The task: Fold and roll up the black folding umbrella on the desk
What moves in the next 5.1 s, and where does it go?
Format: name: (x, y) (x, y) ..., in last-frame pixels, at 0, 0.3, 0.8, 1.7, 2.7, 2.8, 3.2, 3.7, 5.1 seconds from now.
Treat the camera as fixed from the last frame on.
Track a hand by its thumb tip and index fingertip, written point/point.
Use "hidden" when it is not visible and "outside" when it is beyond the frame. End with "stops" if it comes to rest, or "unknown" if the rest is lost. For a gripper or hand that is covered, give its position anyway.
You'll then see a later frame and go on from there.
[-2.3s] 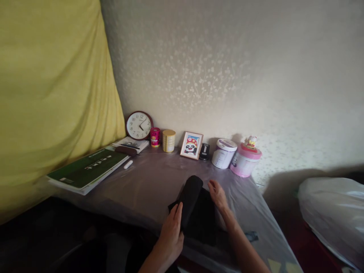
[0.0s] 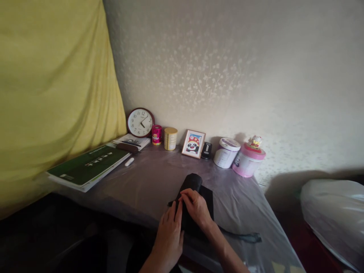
left hand: (177, 231)/(181, 203) (177, 231)/(180, 205) (176, 231)/(179, 205) (178, 230)/(180, 204) (178, 230)/(175, 200) (178, 230)/(176, 198) (177, 229)/(178, 202) stops
right hand: (184, 194)/(180, 194) (182, 194)/(177, 195) (192, 178)/(189, 176) (206, 200)/(207, 197) (182, 197)/(181, 193) (181, 197)/(180, 195) (182, 199)/(177, 198) (184, 186)/(179, 187) (194, 192)/(197, 184)

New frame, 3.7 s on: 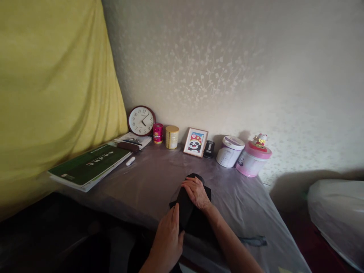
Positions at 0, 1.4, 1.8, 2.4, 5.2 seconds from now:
black folding umbrella: (189, 205) (191, 205) (191, 206) (192, 204) (196, 208)
left hand: (178, 231)/(178, 205) (179, 230)/(178, 205) (180, 229)/(178, 205) (177, 233)/(183, 208) (191, 259)/(182, 229)
right hand: (186, 186)/(180, 187) (197, 192)/(199, 185) (198, 191)/(197, 185) (199, 192)/(199, 187) (203, 200)/(207, 191)

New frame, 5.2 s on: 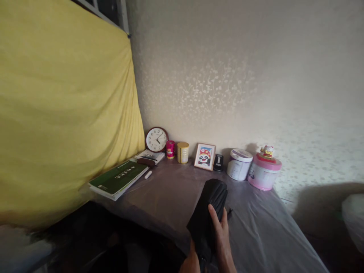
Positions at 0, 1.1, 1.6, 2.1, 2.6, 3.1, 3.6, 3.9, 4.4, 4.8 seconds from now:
black folding umbrella: (207, 217) (215, 224) (216, 227) (216, 229) (214, 231) (214, 228) (211, 227) (210, 222) (207, 217) (203, 219)
left hand: (205, 266)/(195, 239) outside/(205, 229) outside/(207, 226) outside/(207, 226) outside/(207, 227) outside/(203, 222) outside/(200, 225) outside/(198, 223) (194, 248)/(198, 214) (192, 248)/(199, 217)
right hand: (212, 206)/(217, 201) (218, 208)/(219, 203) (221, 210)/(218, 206) (222, 210)/(217, 206) (221, 211)/(215, 207) (218, 210)/(213, 208) (215, 210)/(211, 209) (209, 212)/(209, 208) (210, 214)/(215, 208) (208, 220)/(206, 216)

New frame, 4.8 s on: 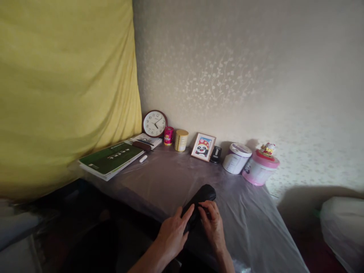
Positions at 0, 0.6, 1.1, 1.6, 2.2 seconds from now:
left hand: (183, 232)/(193, 205) (183, 233)/(194, 210) (182, 236)/(189, 207) (174, 241)/(183, 209) (171, 240)/(185, 211)
right hand: (202, 208)/(200, 205) (198, 204)/(195, 207) (195, 199)/(193, 197) (194, 202)/(190, 197) (204, 204)/(201, 203)

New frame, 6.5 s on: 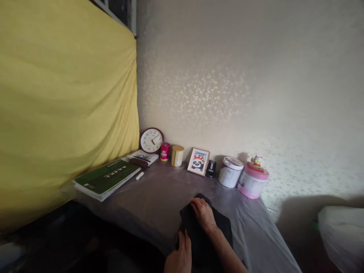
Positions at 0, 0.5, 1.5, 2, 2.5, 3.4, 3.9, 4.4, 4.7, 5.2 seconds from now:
black folding umbrella: (200, 233) (199, 232) (203, 236) (203, 234) (200, 230) (198, 226) (197, 229) (199, 232) stops
left hand: (179, 253)/(187, 231) (189, 264)/(195, 226) (178, 269)/(190, 227) (179, 270)/(189, 227) (184, 268)/(190, 226) (188, 264)/(194, 231) (180, 268)/(190, 228) (180, 265)/(186, 226) (177, 266)/(185, 226) (177, 267)/(186, 227)
right hand: (193, 202)/(189, 203) (192, 203)/(190, 208) (231, 223)/(230, 223) (222, 227)/(223, 223) (198, 206)/(197, 203) (189, 222)/(182, 221) (191, 205)/(186, 206) (211, 200)/(209, 198) (229, 219)/(227, 219) (220, 221)/(219, 223)

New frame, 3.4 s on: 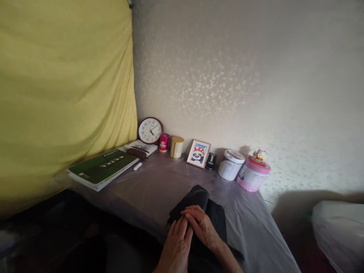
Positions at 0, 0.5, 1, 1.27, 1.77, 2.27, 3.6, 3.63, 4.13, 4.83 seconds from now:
left hand: (186, 255)/(193, 223) (178, 258)/(188, 219) (178, 256)/(185, 218) (175, 256)/(184, 218) (175, 257)/(185, 219) (175, 255)/(185, 219) (183, 248)/(189, 217) (183, 248)/(189, 216) (183, 251)/(188, 217) (177, 251)/(187, 215)
right hand: (188, 215)/(181, 213) (190, 197)/(185, 198) (211, 192)/(208, 190) (229, 212)/(226, 212) (220, 215)/(218, 215) (196, 195)/(196, 194) (190, 199)/(185, 197) (191, 197)/(186, 196) (207, 191)/(204, 188) (221, 218)/(219, 218)

